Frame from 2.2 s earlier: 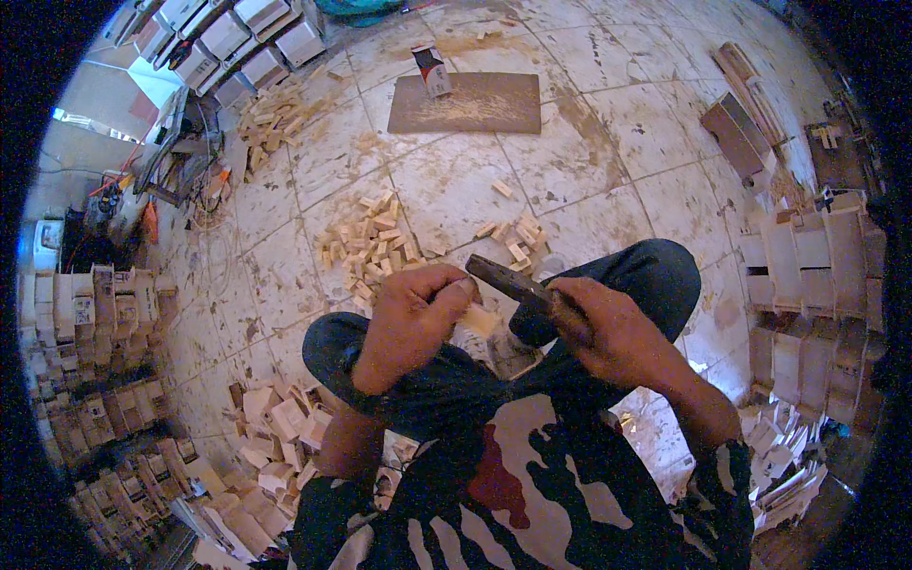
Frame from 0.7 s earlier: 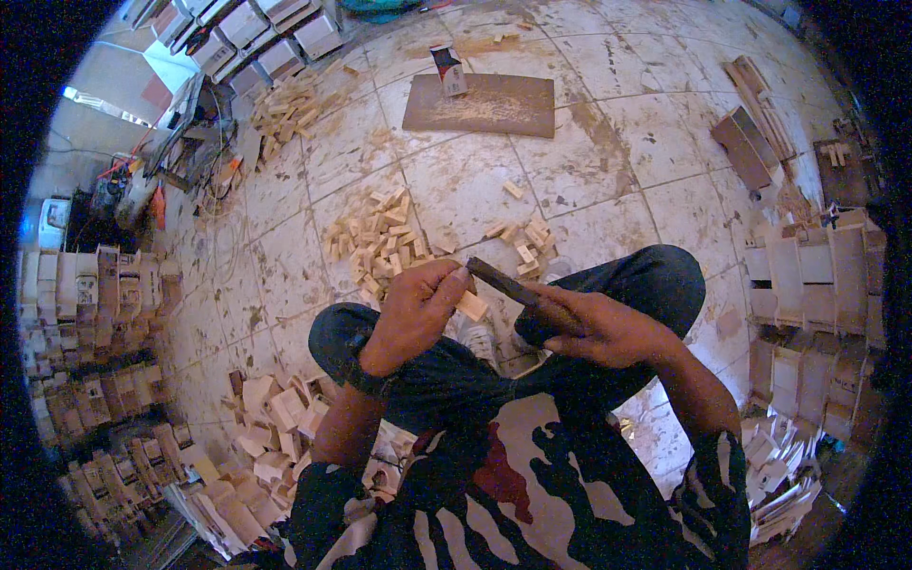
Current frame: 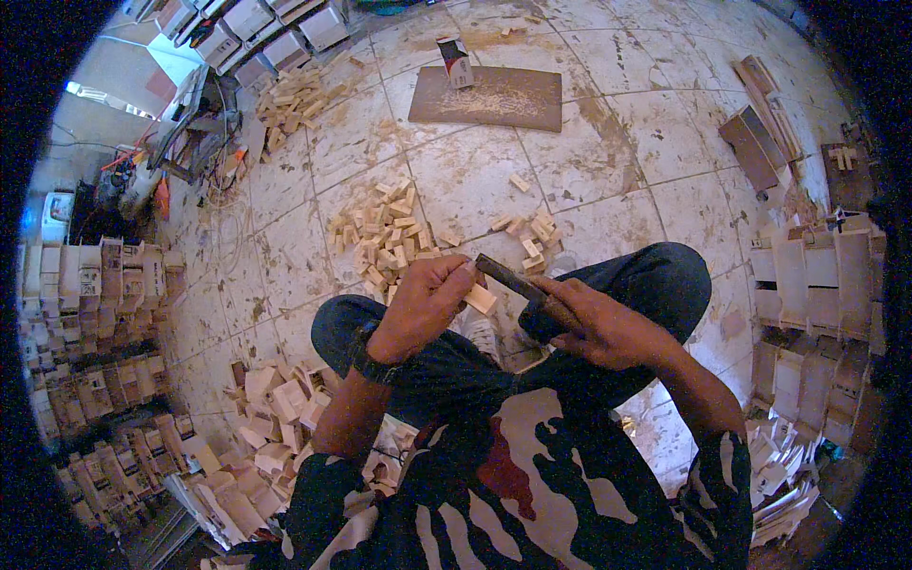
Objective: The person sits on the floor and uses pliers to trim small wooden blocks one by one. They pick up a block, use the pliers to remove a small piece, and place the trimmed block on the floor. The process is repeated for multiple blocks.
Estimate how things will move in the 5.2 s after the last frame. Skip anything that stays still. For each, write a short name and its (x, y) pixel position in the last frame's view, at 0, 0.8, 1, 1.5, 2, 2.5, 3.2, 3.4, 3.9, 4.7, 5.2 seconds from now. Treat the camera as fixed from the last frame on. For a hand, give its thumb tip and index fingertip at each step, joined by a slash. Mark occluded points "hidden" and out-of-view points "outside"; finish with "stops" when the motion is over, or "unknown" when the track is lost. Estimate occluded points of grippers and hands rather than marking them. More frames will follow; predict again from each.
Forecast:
pliers with brown handles: (534, 295) (541, 279) (540, 274) (537, 266) (604, 212) (638, 186) (651, 191) (648, 190) (647, 188) (610, 198) (523, 232)
small wooden block: (479, 298) (486, 277) (488, 271) (484, 262) (455, 269) (497, 266) hidden hidden hidden hidden hidden
small wooden block: hidden hidden hidden hidden hidden hidden hidden hidden hidden (423, 182) (470, 152)
left hand: (470, 267)/(475, 291) (473, 257)/(483, 259) (471, 263)/(481, 257) (462, 261)/(476, 255) (450, 256)/(473, 240) (486, 252)/(490, 240) (410, 229)/(404, 216) (412, 223)/(406, 216) (399, 212)/(402, 206) (422, 187)/(420, 178) (466, 168)/(458, 142)
right hand: (555, 344)/(533, 278) (559, 321)/(545, 262) (556, 300)/(546, 258) (550, 289)/(545, 244) (595, 258)/(597, 207) (627, 223)/(617, 190) (638, 220)/(634, 194) (635, 217)/(634, 191) (635, 213)/(634, 191) (595, 240)/(599, 211) (513, 275)/(525, 235)

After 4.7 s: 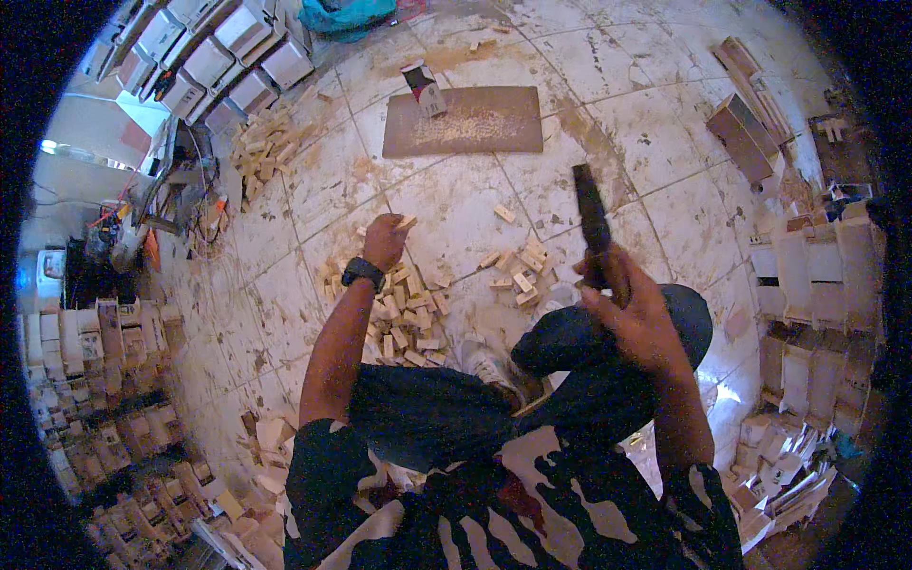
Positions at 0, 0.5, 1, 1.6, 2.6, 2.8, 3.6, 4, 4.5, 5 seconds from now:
pliers with brown handles: (600, 245) (510, 288) (497, 307) (525, 307) (519, 314) (518, 315) (518, 301) (520, 297) (513, 313) (504, 320)
small wooden block: (405, 224) (443, 213) (442, 226) (425, 253) (442, 297) (443, 298) (449, 305) (461, 296) (440, 308) (437, 300)
left hand: (404, 230)/(401, 220) (440, 231)/(429, 205) (443, 247)/(428, 222) (438, 264)/(423, 223) (452, 273)/(457, 271) (453, 274)/(457, 272) (451, 278)/(456, 286) (457, 282)/(460, 276) (449, 289)/(435, 271) (445, 282)/(440, 272)
right hand: (586, 296)/(589, 258) (503, 337)/(512, 289) (490, 360)/(487, 308) (528, 354)/(529, 299) (519, 360)/(525, 302) (518, 360)/(524, 302) (532, 325)/(530, 286) (537, 309)/(529, 275) (518, 363)/(509, 315) (512, 375)/(500, 322)

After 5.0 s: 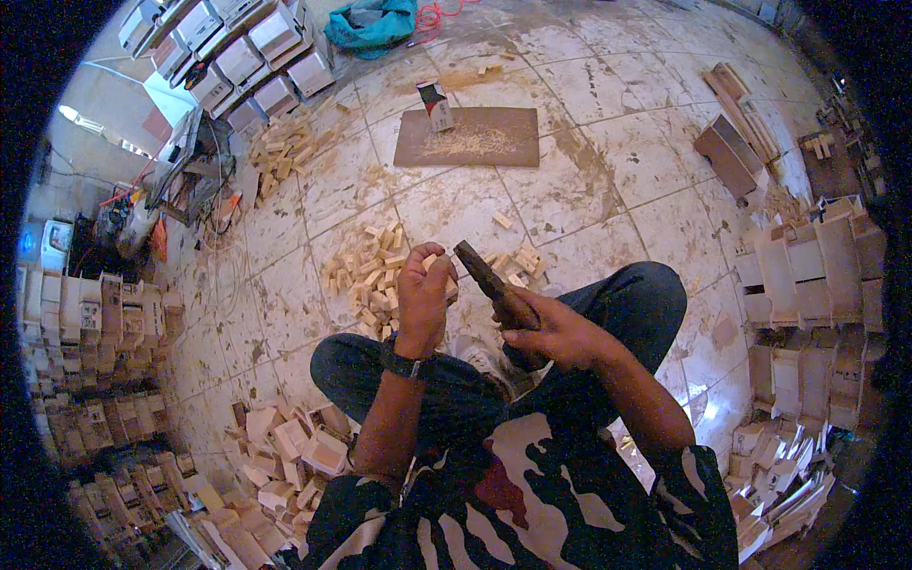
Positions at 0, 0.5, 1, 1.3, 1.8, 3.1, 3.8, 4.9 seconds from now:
pliers with brown handles: (497, 292) (500, 295) (505, 295) (501, 298) (505, 298) (505, 293) (518, 282) (633, 194)
left hand: (447, 257)/(443, 249) (449, 260)/(444, 251) (451, 255)/(445, 248) (454, 257)/(449, 249) (457, 257)/(450, 252) (460, 258)/(453, 253) (455, 274)/(450, 262) (410, 268)/(403, 261)
right hand: (504, 341)/(494, 297) (512, 347)/(498, 302) (514, 345)/(498, 296) (510, 348)/(496, 301) (512, 350)/(498, 292) (516, 338)/(502, 276) (526, 331)/(511, 281) (616, 234)/(622, 191)

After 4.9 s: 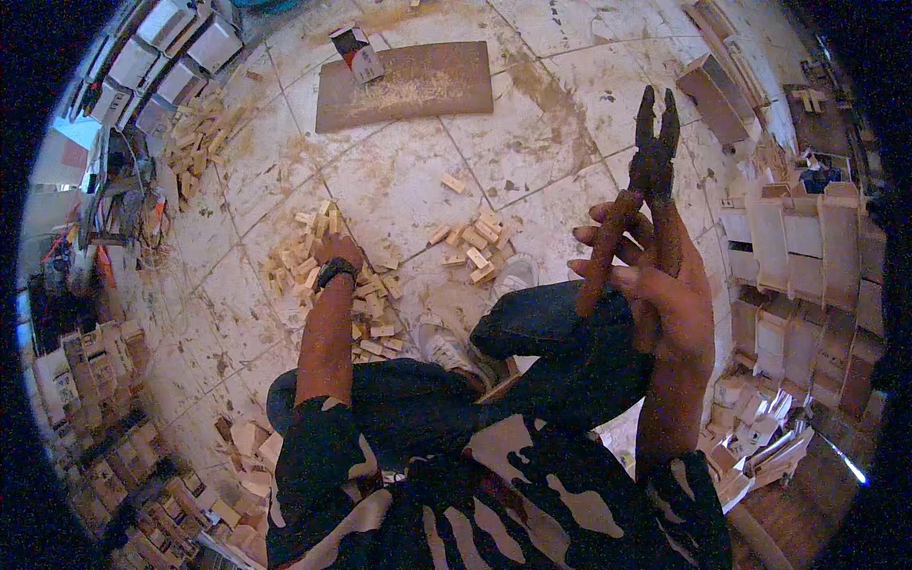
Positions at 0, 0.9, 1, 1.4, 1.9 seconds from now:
pliers with brown handles: (644, 202) (637, 198) (631, 196) (565, 226) (474, 294)
small wooden block: hidden hidden hidden (404, 211) (387, 231)
left hand: (354, 247)/(346, 238) (356, 239)/(347, 226) (358, 231)/(358, 216) (397, 203)/(404, 202) (391, 237)/(397, 221)
right hand: (621, 272)/(625, 187) (614, 266)/(616, 188) (607, 270)/(609, 191) (552, 300)/(548, 226) (478, 348)/(484, 277)

